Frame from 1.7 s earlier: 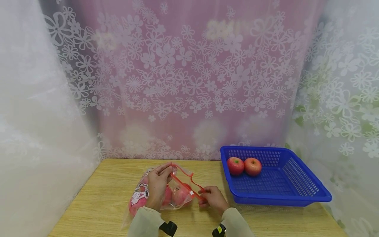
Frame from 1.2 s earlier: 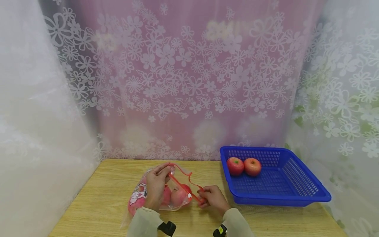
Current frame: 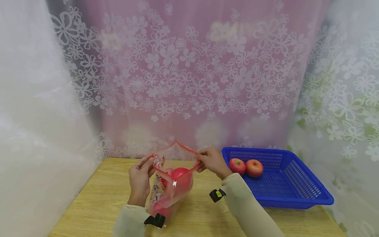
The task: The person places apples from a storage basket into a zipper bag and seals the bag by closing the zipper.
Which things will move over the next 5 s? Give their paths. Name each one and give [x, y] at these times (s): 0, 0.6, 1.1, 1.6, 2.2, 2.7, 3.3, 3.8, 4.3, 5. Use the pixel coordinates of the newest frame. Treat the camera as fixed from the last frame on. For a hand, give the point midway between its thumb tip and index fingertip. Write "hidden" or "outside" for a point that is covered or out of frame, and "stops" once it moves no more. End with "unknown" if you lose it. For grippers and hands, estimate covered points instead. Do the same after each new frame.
right hand: [197, 158] [194, 148] [194, 150] [199, 154] [202, 156] [202, 156] [203, 157] [203, 157] [207, 155] [227, 150]

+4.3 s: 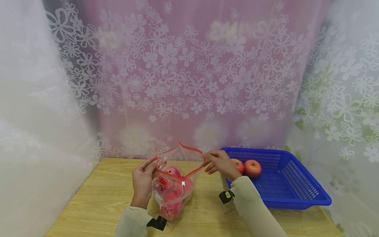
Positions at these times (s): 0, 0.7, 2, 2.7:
right hand: [206, 155] [225, 150] [251, 150] [258, 153]

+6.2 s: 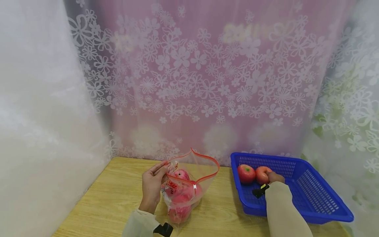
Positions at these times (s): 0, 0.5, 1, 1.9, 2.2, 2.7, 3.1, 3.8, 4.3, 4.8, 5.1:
orange-red apple: hidden hidden hidden [263, 164] [262, 162] [262, 160] [257, 159] [249, 156] [239, 157] [228, 158] [220, 158]

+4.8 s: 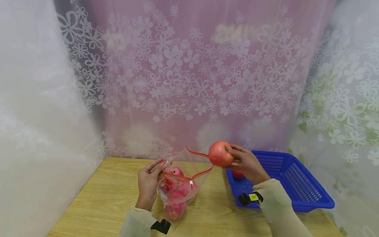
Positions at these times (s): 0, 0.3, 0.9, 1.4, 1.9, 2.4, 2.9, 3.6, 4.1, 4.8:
orange-red apple: [221, 154] [214, 154] [201, 157] [193, 158] [190, 160] [188, 161] [185, 188] stops
right hand: [231, 147] [222, 146] [207, 147] [199, 149] [194, 152] [190, 153] [204, 145] [219, 140] [223, 139] [229, 142]

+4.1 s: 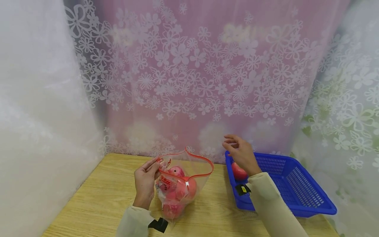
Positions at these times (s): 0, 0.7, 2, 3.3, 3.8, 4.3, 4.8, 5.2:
right hand: [227, 140] [232, 143] [240, 146] [249, 155] [251, 162] [249, 166] stops

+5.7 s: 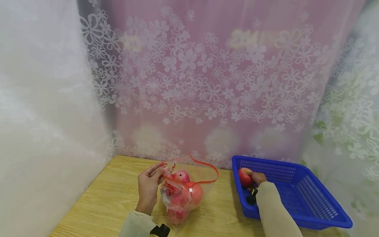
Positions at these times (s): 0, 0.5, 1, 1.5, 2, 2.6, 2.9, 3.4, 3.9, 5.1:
red apple: [246, 177] [246, 177] [246, 177] [247, 172] [247, 170] [248, 169] [249, 167] [248, 165] [245, 163] [232, 160]
right hand: [254, 175] [255, 175] [254, 174] [255, 169] [255, 168] [260, 166] [260, 164] [258, 160] [254, 158] [241, 153]

